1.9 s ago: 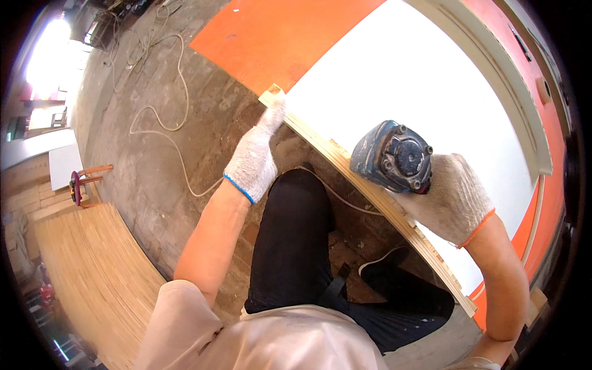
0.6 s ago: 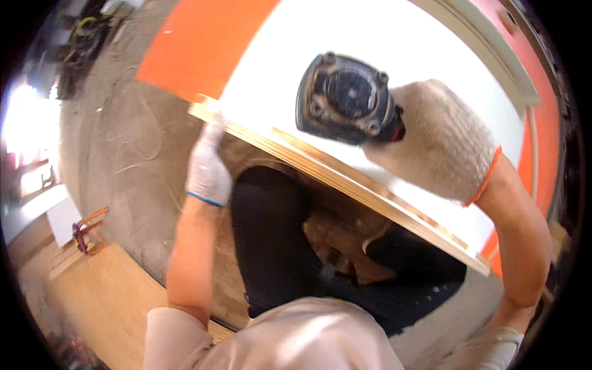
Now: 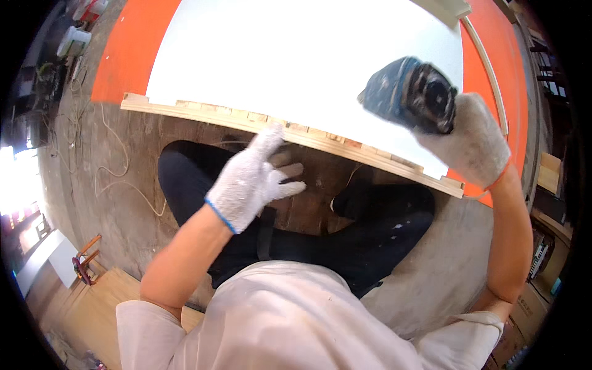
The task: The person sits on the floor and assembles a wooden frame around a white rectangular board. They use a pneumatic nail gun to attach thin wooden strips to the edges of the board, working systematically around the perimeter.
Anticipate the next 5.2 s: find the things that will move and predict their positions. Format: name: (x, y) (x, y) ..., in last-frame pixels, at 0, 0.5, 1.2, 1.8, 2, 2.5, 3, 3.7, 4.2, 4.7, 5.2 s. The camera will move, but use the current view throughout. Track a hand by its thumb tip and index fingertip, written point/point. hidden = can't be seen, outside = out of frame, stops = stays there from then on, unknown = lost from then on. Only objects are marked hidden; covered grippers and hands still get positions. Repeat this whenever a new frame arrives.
blue pneumatic nail gun: (412, 94) (358, 121) (439, 123) (451, 164) (451, 167) (434, 154) (408, 144) (348, 112) (317, 105) (267, 86) (208, 71)
white board with wooden side panels: (310, 51) (300, 52) (311, 55) (323, 64) (318, 67) (307, 64) (290, 61) (277, 53) (264, 50) (260, 42) (244, 29)
left hand: (272, 124)/(285, 135) (298, 137)/(303, 141) (275, 128)/(285, 135) (262, 124)/(270, 129) (262, 124)/(272, 131) (269, 123)/(276, 134) (278, 127)/(282, 135) (270, 120)/(281, 131) (194, 108)/(213, 115) (198, 104)/(216, 112) (175, 101)/(197, 102)
right hand: (422, 130)/(427, 127) (379, 156)/(389, 143) (451, 153)/(451, 146) (466, 183)/(462, 163) (468, 178)/(460, 161) (452, 174)/(440, 149) (431, 167)/(418, 136) (385, 143)/(369, 114) (352, 136)/(346, 115) (301, 119)/(314, 108) (251, 105)/(276, 96)

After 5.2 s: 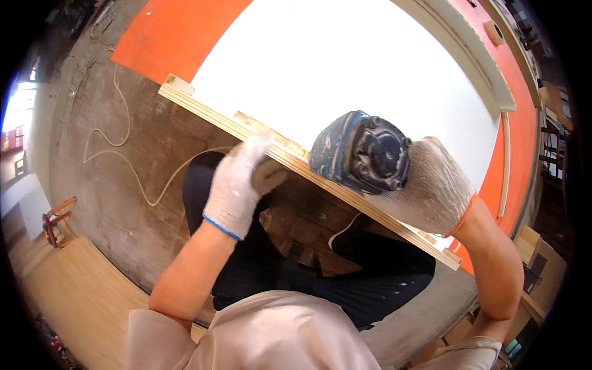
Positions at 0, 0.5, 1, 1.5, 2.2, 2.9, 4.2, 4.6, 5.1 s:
blue pneumatic nail gun: (361, 153) (323, 125) (277, 80) (307, 71) (480, 207) (470, 221) stops
white board with wooden side panels: (356, 74) (358, 62) (363, 49) (381, 47) (396, 90) (384, 79) (378, 58) (384, 49) (384, 49)
left hand: (261, 134)/(274, 135) (248, 128)/(264, 129) (248, 128)/(263, 134) (253, 130)/(267, 130) (246, 130)/(254, 119) (315, 119)/(295, 120) (239, 66)/(241, 52) (300, 49)/(297, 21) (355, 129)/(364, 105)
right hand: (364, 190)/(385, 185) (336, 166)/(345, 163) (293, 133)/(313, 139) (326, 121)/(338, 125) (467, 219)/(483, 209) (428, 236)/(439, 225) (441, 201)/(444, 206) (474, 196)/(468, 196) (480, 175)/(491, 176)

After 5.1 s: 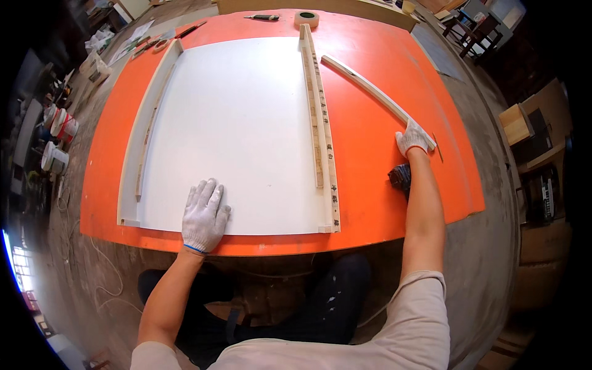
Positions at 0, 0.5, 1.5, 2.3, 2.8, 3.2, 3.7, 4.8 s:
thin wooden strip: (381, 97) (357, 90) (254, 292) (172, 277) (171, 267) (166, 298) (181, 244) (213, 244)
left hand: (224, 207)/(218, 187) (217, 209)/(211, 191) (227, 235)/(222, 195) (174, 234)/(181, 230) (173, 226)/(185, 220) (222, 250)/(215, 207) (267, 227)/(259, 219) (215, 228)/(212, 219)
right hand: (398, 133)/(409, 123) (392, 124)/(405, 121) (414, 210)/(421, 230) (282, 248)/(278, 238) (276, 250)/(273, 240) (260, 283)/(258, 271) (283, 224)/(278, 216) (290, 227)/(285, 220)

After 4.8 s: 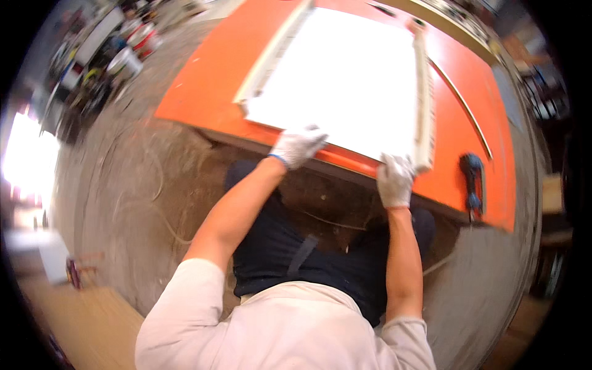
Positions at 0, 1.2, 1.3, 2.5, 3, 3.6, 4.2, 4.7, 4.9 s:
thin wooden strip: (464, 105) (464, 105) (464, 105) (436, 102) (334, 123) (335, 126) (332, 131) (332, 146) (329, 150)
left hand: (325, 143)/(323, 136) (315, 142)/(317, 133) (315, 143)/(317, 134) (322, 141)/(321, 133) (324, 138)/(319, 134) (320, 136)/(316, 121) (312, 138)/(315, 117) (305, 144)/(310, 128) (303, 149)/(310, 134)
right hand: (385, 164)/(383, 157) (433, 163)/(437, 152) (443, 163)/(446, 153) (461, 149)/(461, 143) (405, 157)/(409, 151) (401, 152)/(403, 146) (364, 159)/(366, 136) (360, 159)/(360, 156) (359, 164)/(363, 160)

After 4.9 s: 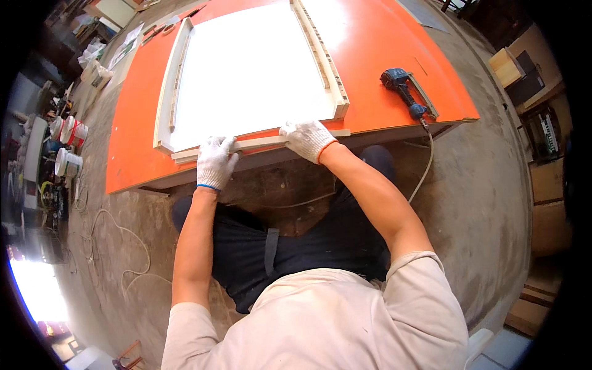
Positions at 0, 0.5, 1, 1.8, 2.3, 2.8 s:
thin wooden strip: (261, 145) (259, 144) (260, 145) (251, 144) (250, 144) (247, 139)
thin wooden strip: (261, 141) (259, 135) (259, 140) (250, 140) (248, 139) (245, 134)
left hand: (232, 153)/(231, 136) (233, 152)/(230, 132) (237, 150)/(233, 140) (182, 160)/(181, 155) (179, 159)/(178, 155) (177, 157)/(176, 152)

